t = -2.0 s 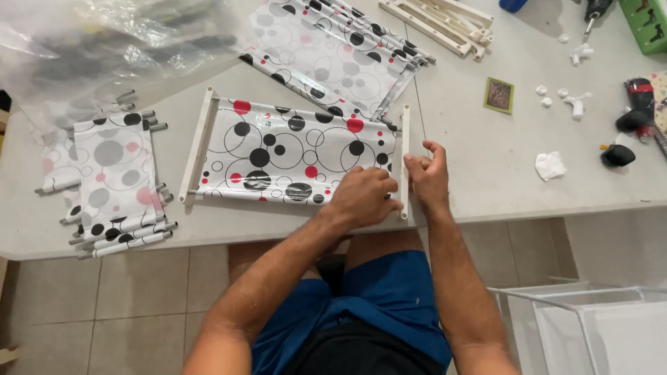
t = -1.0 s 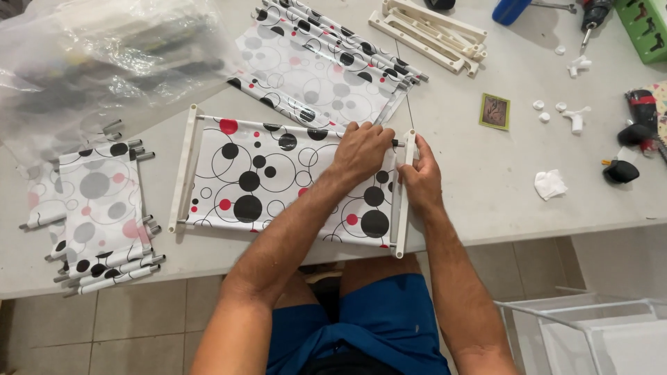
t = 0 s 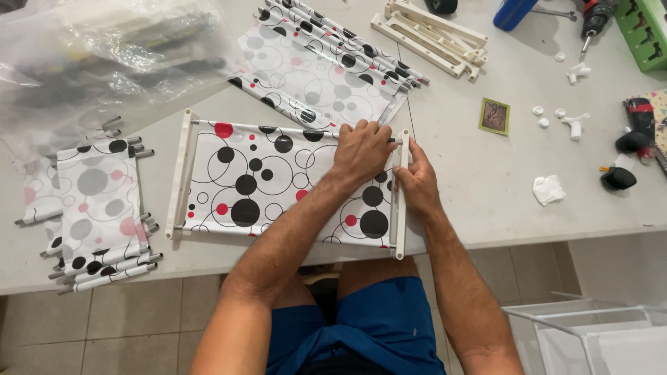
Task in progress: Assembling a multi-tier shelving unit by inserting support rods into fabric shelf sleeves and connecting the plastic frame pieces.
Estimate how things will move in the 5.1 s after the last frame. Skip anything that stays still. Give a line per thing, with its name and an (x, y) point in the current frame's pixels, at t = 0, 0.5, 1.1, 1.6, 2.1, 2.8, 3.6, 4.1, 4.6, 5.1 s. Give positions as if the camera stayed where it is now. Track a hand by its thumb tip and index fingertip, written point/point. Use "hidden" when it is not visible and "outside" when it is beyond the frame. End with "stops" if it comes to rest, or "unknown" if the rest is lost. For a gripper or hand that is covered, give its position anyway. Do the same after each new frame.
polka-dot fabric shelf with rods: (292, 182) (291, 184) (292, 187) (291, 193) (292, 198) (288, 200) (291, 204) (297, 192) (313, 185) (326, 196)
white plastic side bracket: (402, 194) (403, 192) (404, 192) (402, 191) (403, 189) (399, 191) (402, 189) (407, 190) (431, 179) (483, 179)
white plastic side bracket: (178, 173) (176, 179) (176, 185) (178, 195) (179, 207) (173, 209) (176, 217) (185, 194) (188, 189) (168, 218)
left hand: (392, 143)/(384, 141) (393, 141)/(383, 141) (391, 141)/(384, 145) (388, 137)/(381, 143) (386, 135)/(380, 141) (385, 137)/(378, 142) (384, 137)/(377, 144) (370, 145)/(377, 115) (189, 189)/(169, 177) (127, 145)/(134, 107)
right hand: (396, 170)/(407, 135) (395, 169)/(406, 133) (395, 170)/(405, 136) (392, 168)/(401, 133) (391, 167)/(397, 134) (395, 171)/(399, 129) (393, 170)/(395, 124) (395, 173)/(404, 130) (431, 156)/(439, 124) (502, 146)/(514, 85)

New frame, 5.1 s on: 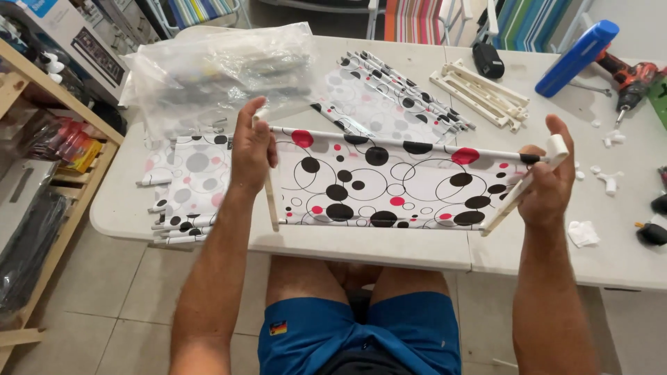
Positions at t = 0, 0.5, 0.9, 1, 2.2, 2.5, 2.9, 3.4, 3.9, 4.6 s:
polka-dot fabric shelf with rods: (391, 183) (384, 188) (383, 188) (383, 184) (387, 156) (391, 156) (393, 186) (385, 199) (365, 206) (441, 212)
white plastic side bracket: (520, 190) (504, 197) (501, 200) (496, 195) (522, 156) (534, 148) (527, 193) (509, 215) (489, 217) (545, 207)
white plastic side bracket: (268, 182) (262, 188) (267, 188) (269, 184) (253, 133) (255, 142) (264, 183) (261, 191) (257, 200) (354, 214)
left hand: (262, 122)/(265, 100) (251, 122)/(255, 134) (261, 128)/(262, 139) (265, 131)/(265, 138) (254, 167)/(276, 197) (279, 179)/(283, 169) (241, 141)/(256, 136) (241, 138)/(248, 155) (250, 188)/(246, 156) (373, 224)/(373, 216)
right hand: (538, 162)/(549, 118) (558, 144)/(525, 155) (550, 145)/(526, 159) (542, 149)/(518, 158) (509, 191)/(482, 212) (500, 183)/(482, 194) (562, 152)/(551, 117) (567, 152)/(551, 177) (493, 195)/(502, 173) (583, 244)/(603, 244)

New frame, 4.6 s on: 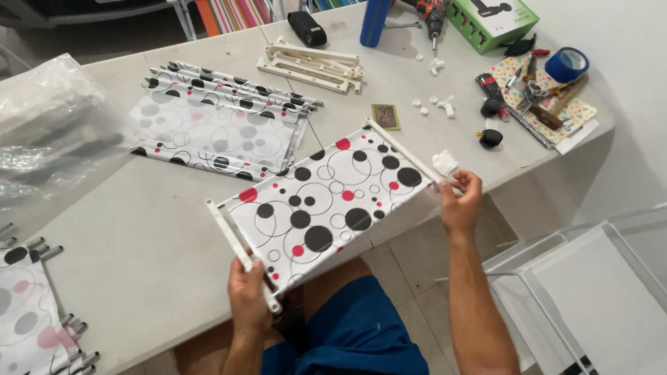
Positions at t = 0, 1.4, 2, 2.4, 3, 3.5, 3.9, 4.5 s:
polka-dot fabric shelf with rods: (325, 206) (431, 124) (431, 132) stops
white plastic side bracket: (409, 156) (383, 62) (375, 72) stops
white plastic side bracket: (240, 253) (474, 197) (484, 188) stops
polka-dot fabric shelf with rods: (217, 130) (217, 130) (217, 130) (217, 130) (211, 130) (205, 101) (108, 271) (203, 254)
white plastic side bracket: hidden hidden hidden hidden (348, 151) (353, 147) (346, 149) (366, 160)
left hand: (258, 261)/(256, 250) (318, 257)/(321, 248) (318, 261)/(322, 253) (268, 220)/(270, 214) (231, 152)/(235, 156) (168, 50)/(169, 51) (213, 191)/(200, 185) (221, 195)/(229, 186)
right hand: (445, 181)/(459, 174) (478, 111)/(479, 97) (310, 95)/(299, 83) (303, 82)/(311, 85) (356, 188)/(354, 187) (360, 184)/(357, 181) (355, 185)/(354, 182) (369, 191)/(363, 171)

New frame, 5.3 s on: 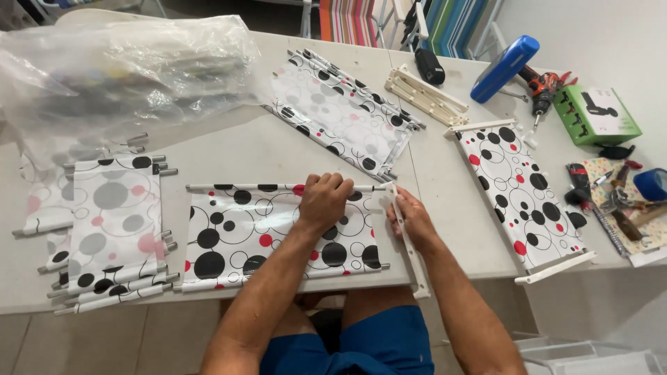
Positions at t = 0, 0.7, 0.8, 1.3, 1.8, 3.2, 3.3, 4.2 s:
white plastic side bracket: (406, 240) (391, 242) (390, 242) (390, 236) (385, 228) (396, 237) (398, 235) (392, 229)
left hand: (348, 186)/(347, 192) (348, 186)/(347, 197) (348, 186)/(347, 197) (347, 185)/(351, 191) (377, 273)/(379, 267) (383, 279)/(380, 278) (399, 284)/(392, 281) (408, 282)/(398, 282)
right hand: (401, 197)/(389, 187) (388, 199)/(387, 186) (387, 200)/(386, 186) (376, 207)/(383, 183) (383, 246)/(392, 235) (400, 260)/(402, 243) (401, 255)/(402, 239) (397, 255)/(402, 234)

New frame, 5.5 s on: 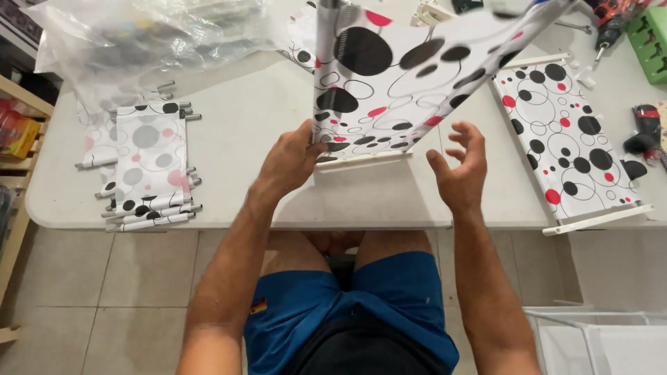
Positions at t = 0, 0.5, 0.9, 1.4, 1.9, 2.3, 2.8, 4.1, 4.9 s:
polka-dot fabric shelf with rods: (391, 78) (415, 78) (351, 159) (346, 151) (341, 150) (339, 154) (338, 159) (333, 162) (333, 162)
white plastic side bracket: (363, 160) (329, 173) (296, 160) (256, 143) (253, 141) (247, 143) (245, 148) (240, 153) (239, 154)
white plastic side bracket: hidden hidden hidden hidden (454, 40) (463, 62) (497, 142) (440, 181) (438, 179)
left hand: (324, 146)/(317, 142) (302, 103)/(302, 98) (302, 110)/(305, 107) (335, 201)/(334, 194) (340, 193)/(340, 189) (326, 196)/(333, 192) (335, 206)/(332, 198) (389, 122)/(388, 129) (388, 121)/(390, 132)
right hand: (428, 151)/(461, 123) (401, 156)/(406, 144) (331, 232)/(320, 225) (448, 107)/(449, 104) (454, 39)/(454, 45) (454, 72)/(474, 34) (488, 150)/(488, 153) (439, 151)/(436, 128) (438, 151)/(438, 125)

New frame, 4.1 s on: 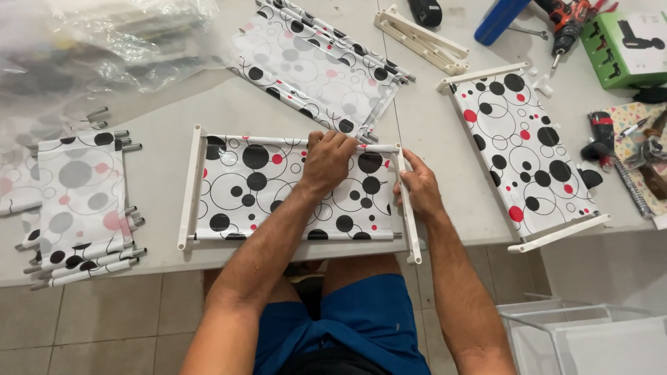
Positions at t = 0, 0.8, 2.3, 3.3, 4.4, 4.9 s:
polka-dot fabric shelf with rods: (296, 189) (296, 188) (297, 184) (283, 181) stops
white plastic side bracket: (190, 187) (190, 188) (192, 180) (175, 183) stops
white plastic side bracket: (407, 204) (405, 203) (406, 190) (396, 184) (392, 188) (393, 181)
left hand: (352, 144)/(352, 150) (351, 143)/(354, 153) (396, 233)/(395, 232) (400, 239)/(391, 227) (397, 228)/(389, 226) (393, 226)/(388, 227)
right hand: (405, 174)/(401, 148) (403, 174)/(403, 146) (410, 224)/(418, 206) (405, 212)/(415, 205) (398, 215)/(400, 198) (398, 212)/(401, 193)

